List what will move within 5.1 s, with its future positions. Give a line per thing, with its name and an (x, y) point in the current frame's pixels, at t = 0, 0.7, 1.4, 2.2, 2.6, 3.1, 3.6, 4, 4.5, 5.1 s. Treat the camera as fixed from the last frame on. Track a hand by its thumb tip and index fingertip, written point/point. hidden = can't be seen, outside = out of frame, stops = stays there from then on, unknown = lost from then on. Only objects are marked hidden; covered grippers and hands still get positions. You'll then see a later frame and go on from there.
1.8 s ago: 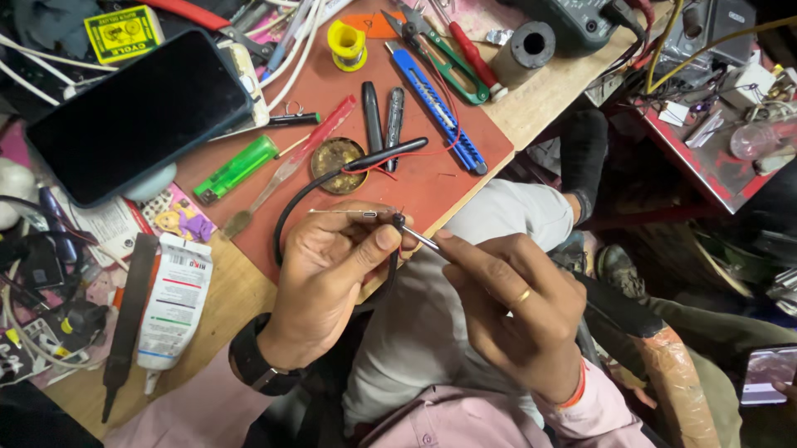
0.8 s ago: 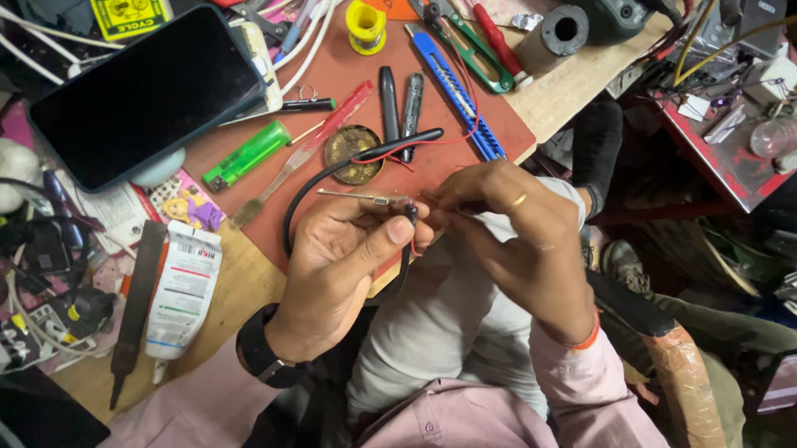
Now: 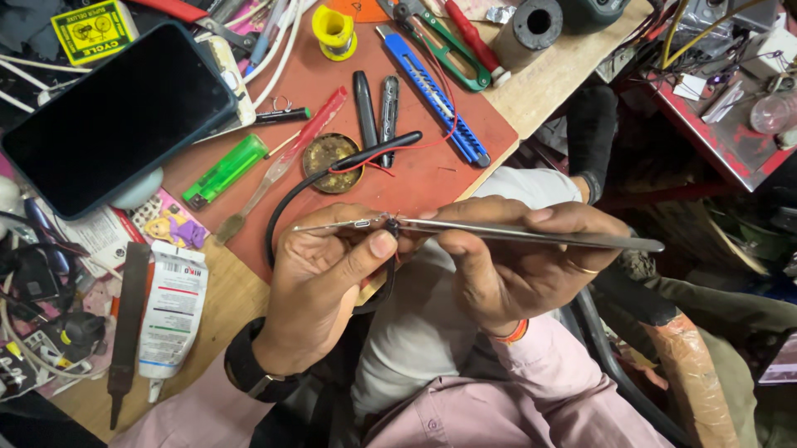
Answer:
metal tweezers: (529, 235) (532, 240) (459, 296) (490, 245) (470, 263) (493, 258) (507, 244) (494, 255) (532, 196) (389, 97)
black neckband earphone cable: (288, 197) (284, 197) (284, 199) (281, 206) (277, 214) (274, 216) (267, 219) (266, 221) (253, 234) (209, 160)
narrow blue circuit board: (339, 224) (344, 245) (335, 235) (353, 257) (373, 266) (387, 272) (374, 259) (379, 262) (246, 211) (375, 263)
left hand: (381, 242)/(387, 227) (385, 246)/(394, 233) (381, 241)/(388, 232) (396, 256)/(403, 251) (411, 270)/(406, 257) (418, 278)/(424, 263) (403, 271)/(415, 255) (406, 274)/(419, 264) (253, 308)/(290, 296) (324, 303)/(326, 283)
right hand: (455, 232)/(551, 213) (446, 249)/(526, 228) (392, 266)/(466, 275) (416, 248)/(421, 233) (455, 269)/(426, 241) (452, 272)/(454, 256) (439, 272)/(443, 239) (428, 253)/(446, 245) (469, 138)/(459, 109) (475, 93)/(450, 70)

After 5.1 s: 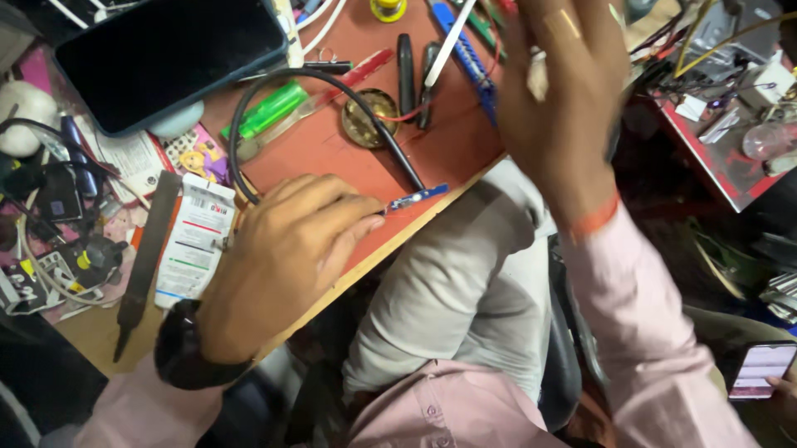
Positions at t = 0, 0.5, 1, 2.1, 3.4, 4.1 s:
black neckband earphone cable: (281, 72) (270, 68) (264, 68) (263, 72) (236, 95) (234, 101)
narrow blue circuit board: (417, 197) (400, 200) (406, 193) (402, 188) (399, 183) (405, 182)
left hand: (365, 230)/(370, 211) (358, 229)/(367, 202) (390, 220)/(379, 203) (372, 209)/(363, 195) (375, 198)/(365, 188) (373, 207)/(363, 201)
right hand: (527, 47)/(512, 18) (429, 206)/(422, 179) (433, 191)/(417, 165) (429, 178)/(432, 163) (419, 198)/(404, 173) (403, 214)/(400, 194)

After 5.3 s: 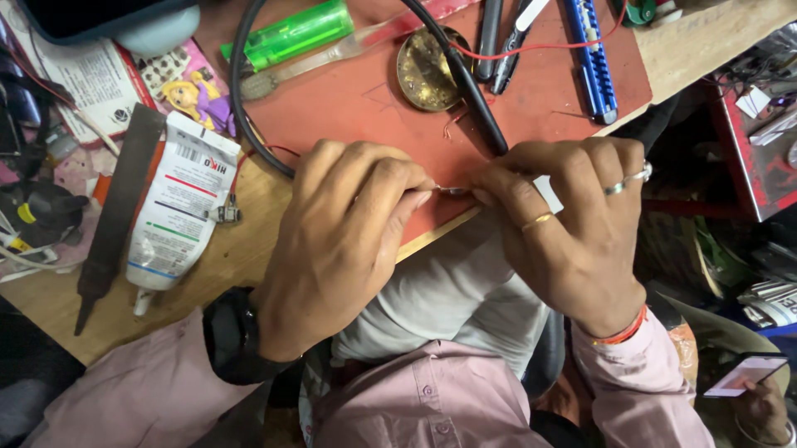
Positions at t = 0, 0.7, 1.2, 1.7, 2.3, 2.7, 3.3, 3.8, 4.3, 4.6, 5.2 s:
black neckband earphone cable: (248, 19) outside outside outside outside outside outside outside outside outside outside
narrow blue circuit board: (458, 190) (470, 201) (458, 197) (458, 191) (457, 185) (452, 189) (458, 191) (454, 186) (467, 178) (470, 175) (485, 178)
left hand: (423, 197)/(421, 179) (433, 203)/(449, 182) (430, 206)/(435, 191) (430, 202)/(434, 189) (435, 201)/(424, 173) (431, 201)/(414, 169) (429, 200)/(398, 180) (428, 200)/(394, 179) (428, 194)/(392, 175) stops
right hand: (479, 183)/(480, 171) (491, 208)/(500, 179) (469, 207)/(486, 186) (454, 197)/(467, 181) (444, 196)/(467, 177) (460, 191)/(468, 173) (465, 203)/(481, 173) (450, 225)/(446, 199) (520, 223)/(527, 196) (662, 180)/(684, 178) outside

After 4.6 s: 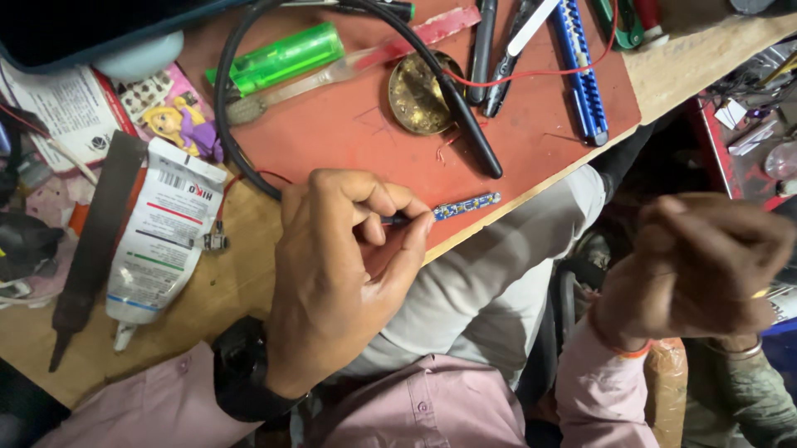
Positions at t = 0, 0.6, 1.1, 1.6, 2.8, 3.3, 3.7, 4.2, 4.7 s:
black neckband earphone cable: (264, 7) outside (257, 1) (239, 16) outside outside (395, 3) outside outside
narrow blue circuit board: (467, 205) (483, 209) (461, 234) (456, 245) (489, 218) (449, 195) (479, 213) (501, 220) (496, 238)
round flux tin: (427, 92) (427, 92) (420, 99) (412, 106) stops
left hand: (425, 220)/(386, 202) (432, 223)/(389, 206) (426, 239)/(384, 224) (413, 250)/(367, 231) (438, 233)/(390, 215) (410, 202)/(352, 180) (438, 226)/(383, 200) (454, 234)/(407, 216) (441, 248)/(397, 232)
right hand: (656, 205)/(678, 204) outside (479, 182)/(434, 113) (399, 178)/(402, 69) outside outside outside outside/(795, 219) outside

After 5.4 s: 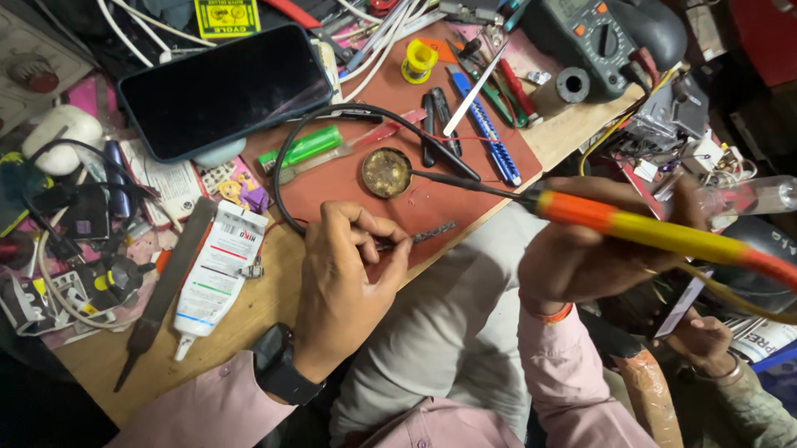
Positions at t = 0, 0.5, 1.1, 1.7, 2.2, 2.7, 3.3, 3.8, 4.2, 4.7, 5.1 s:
narrow blue circuit board: (433, 231) (431, 220) (427, 204) stops
orange and yellow soldering iron: (585, 214) (614, 260) (589, 270) (569, 282) (561, 281) (556, 278) (555, 286) (551, 280) (565, 285) (558, 289) (556, 293)
left hand: (404, 242)/(372, 228) (405, 235)/(365, 217) (406, 226)/(363, 200) stops
right hand: (591, 220)/(681, 192) (633, 287)/(639, 237) (622, 305)/(610, 245) (593, 314)/(618, 249) (591, 304)/(616, 247) (582, 305)/(564, 254) (579, 312)/(572, 266) (578, 304)/(576, 260) (588, 311)/(586, 269) (581, 314)/(598, 261) (580, 310)/(601, 278)

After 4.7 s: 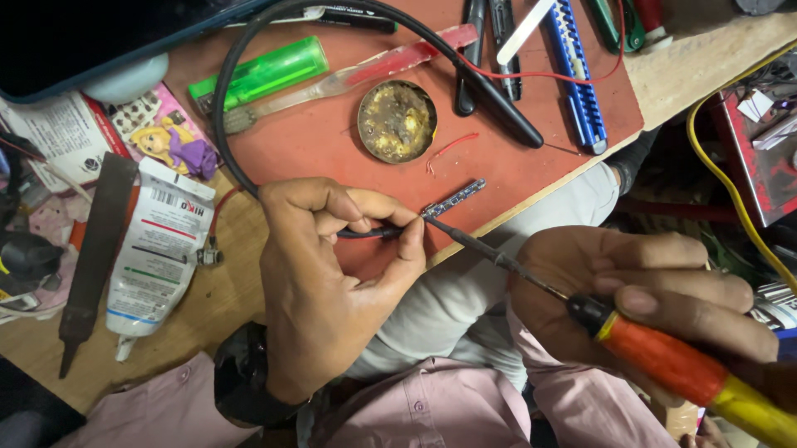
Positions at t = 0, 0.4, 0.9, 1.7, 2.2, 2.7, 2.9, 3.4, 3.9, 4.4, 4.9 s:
black neckband earphone cable: (274, 12) (272, 13) (278, 12) (294, 9) (290, 20) (283, 23) (279, 28) (271, 51) (308, 7) outside outside
narrow blue circuit board: (453, 198) (454, 199) (456, 201) (476, 223) (472, 228) (456, 234) (455, 235) (475, 228) (484, 227) (479, 219) (471, 209)
orange and yellow soldering iron: (638, 345) (634, 352) (676, 339) outside (681, 301) (564, 246) (566, 242) (590, 263) outside (782, 54) (761, 31)
left hand: (420, 224)/(351, 201) (418, 224)/(353, 201) (420, 228)/(353, 207) (431, 238)/(363, 218) (430, 243)/(369, 232) (428, 248)/(374, 231) (421, 254)/(377, 240) (433, 245)/(380, 226) (437, 243)/(386, 219) (432, 241)/(386, 215) (424, 232)/(386, 203)
right hand: (669, 396)/(720, 321) (670, 393)/(721, 353) (713, 397)/(712, 337) outside (669, 343)/(705, 287) (455, 236)/(527, 266) (453, 236)/(518, 250) (489, 276)/(558, 270) (790, 268)/outside outside/(734, 63) (790, 60)/(712, 45)

